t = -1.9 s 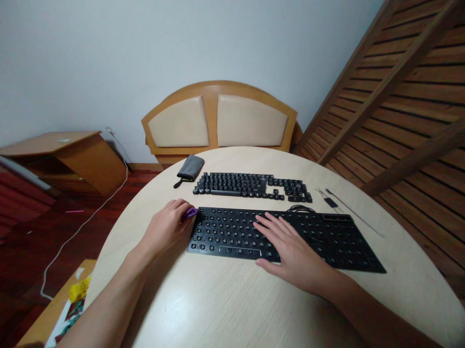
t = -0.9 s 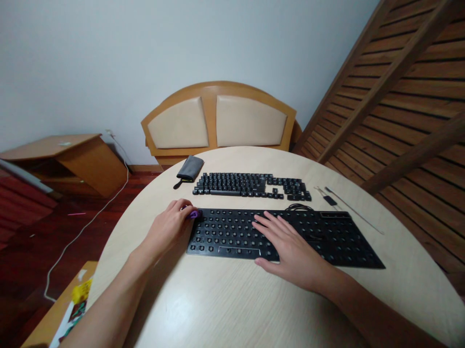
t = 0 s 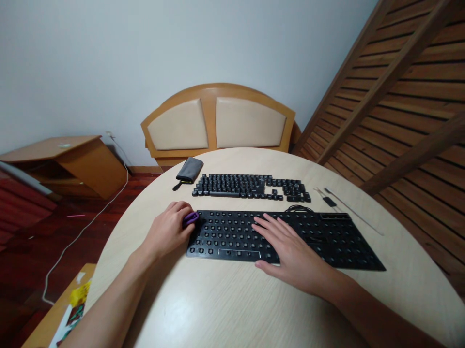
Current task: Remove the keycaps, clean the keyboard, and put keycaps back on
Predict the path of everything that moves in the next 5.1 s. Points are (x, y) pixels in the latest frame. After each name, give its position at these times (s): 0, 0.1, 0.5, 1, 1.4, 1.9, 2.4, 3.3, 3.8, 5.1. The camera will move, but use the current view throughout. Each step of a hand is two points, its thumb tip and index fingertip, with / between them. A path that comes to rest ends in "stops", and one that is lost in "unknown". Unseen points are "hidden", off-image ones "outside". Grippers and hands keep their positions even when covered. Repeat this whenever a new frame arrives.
purple cleaning cloth: (191, 217) (191, 214) (191, 219) (194, 218) (222, 223) (221, 221) (201, 217) (195, 212) (206, 214) (284, 210)
left hand: (191, 222)/(194, 218) (191, 219)/(194, 216) (192, 224)/(191, 225) (195, 221)/(200, 218) (218, 222)/(229, 217) (214, 221)/(222, 217) (193, 219)/(202, 215) (193, 216)/(198, 214) (204, 215)/(210, 212) (281, 212)/(285, 212)

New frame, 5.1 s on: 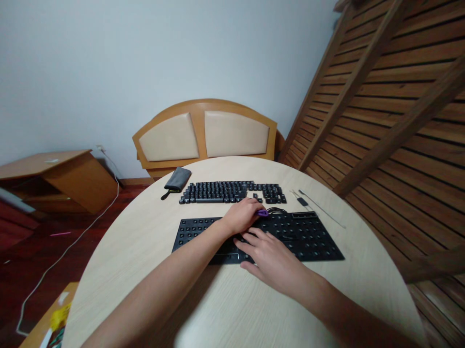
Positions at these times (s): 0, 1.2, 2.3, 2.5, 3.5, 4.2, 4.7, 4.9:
purple cleaning cloth: (262, 212) (253, 216) (239, 222) (221, 223) (188, 225) (191, 216) (191, 220) (188, 220)
left hand: (259, 213)/(264, 214) (250, 216)/(260, 215) (233, 221)/(232, 222) (216, 222)/(217, 223) (182, 225)/(189, 224) (187, 219)/(191, 217) (189, 221)/(193, 218) (185, 222)/(189, 220)
right hand: (242, 262)/(234, 244) (240, 272)/(231, 247) (253, 267)/(226, 253) (253, 267)/(225, 253) (258, 271)/(225, 253) (250, 269)/(224, 255) (275, 256)/(269, 212) (272, 259)/(266, 215)

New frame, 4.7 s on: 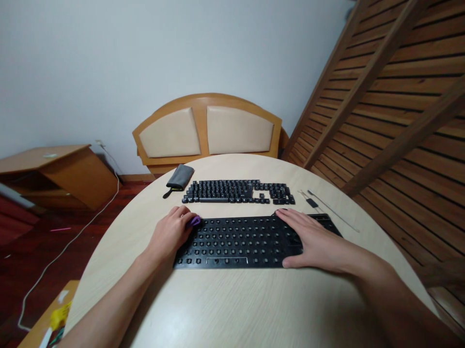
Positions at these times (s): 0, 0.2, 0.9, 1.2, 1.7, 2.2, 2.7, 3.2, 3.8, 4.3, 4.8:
purple cleaning cloth: (195, 220) (192, 221) (207, 223) (213, 229) (213, 235) (214, 239) (234, 242) (278, 242) (258, 236) (206, 236) (174, 235)
left hand: (192, 222)/(197, 219) (189, 223)/(193, 220) (204, 226)/(212, 219) (210, 228)/(217, 224) (210, 232)/(217, 228) (209, 238)/(218, 233) (229, 242)/(238, 234) (271, 241)/(270, 238) (247, 233)/(250, 235) (197, 236)/(205, 233) (161, 235)/(173, 234)
right hand: (284, 260)/(277, 213) (281, 264)/(274, 216) (274, 271)/(267, 220) (273, 271)/(267, 220) (273, 272)/(266, 220) (274, 272)/(266, 220) (282, 269)/(271, 217) (280, 269)/(270, 218) (281, 265)/(270, 219) stops

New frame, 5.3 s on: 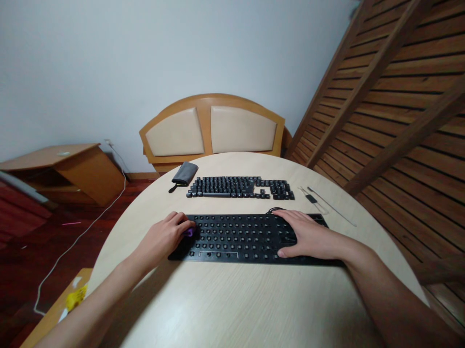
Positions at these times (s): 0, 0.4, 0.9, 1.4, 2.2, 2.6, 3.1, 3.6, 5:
purple cleaning cloth: (189, 232) (168, 228) (174, 231) (181, 233) (280, 244) (276, 238) (247, 231) hidden (268, 241)
left hand: (183, 230)/(194, 227) (163, 227)/(171, 228) (166, 235)/(176, 231) (172, 235)/(178, 234) (273, 239)/(272, 238) (264, 236)/(265, 236) (236, 228)/(240, 230) (183, 222)/(188, 226) (261, 239)/(262, 237)

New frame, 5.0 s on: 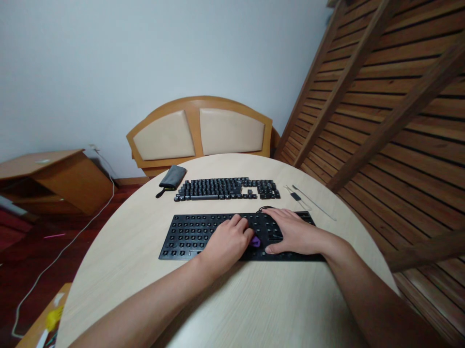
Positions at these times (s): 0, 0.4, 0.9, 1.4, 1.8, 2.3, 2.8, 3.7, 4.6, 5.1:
purple cleaning cloth: (255, 241) (232, 238) (173, 236) (172, 234) (201, 226) (198, 226) (200, 231) (186, 223) (197, 215) (198, 217)
left hand: (248, 239)/(249, 237) (224, 235)/(230, 234) (164, 234)/(175, 230) (168, 236)/(169, 239) (195, 228)/(202, 224) (192, 227)/(199, 223) (194, 232)/(203, 226) (191, 223)/(195, 218) (202, 214)/(203, 213) (204, 217)/(207, 217)

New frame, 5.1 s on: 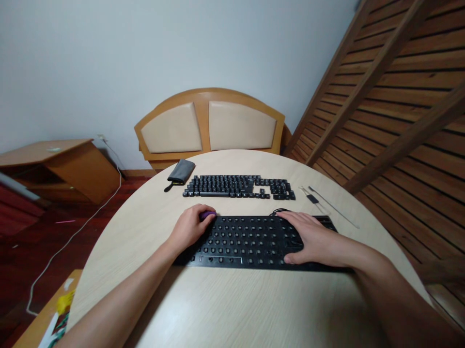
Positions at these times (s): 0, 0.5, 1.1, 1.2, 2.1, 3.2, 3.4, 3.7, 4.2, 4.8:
purple cleaning cloth: (207, 215) (206, 212) (205, 210) (203, 208) (176, 212) (173, 212) (177, 215) (173, 213) (177, 222) (213, 224)
left hand: (213, 215)/(216, 215) (213, 214)/(215, 212) (212, 212)/(212, 209) (210, 208)/(209, 206) (183, 214)/(184, 213) (180, 212)/(180, 209) (183, 215)/(183, 211) (176, 210)/(178, 208) (181, 223)/(183, 218) (206, 228)/(219, 220)

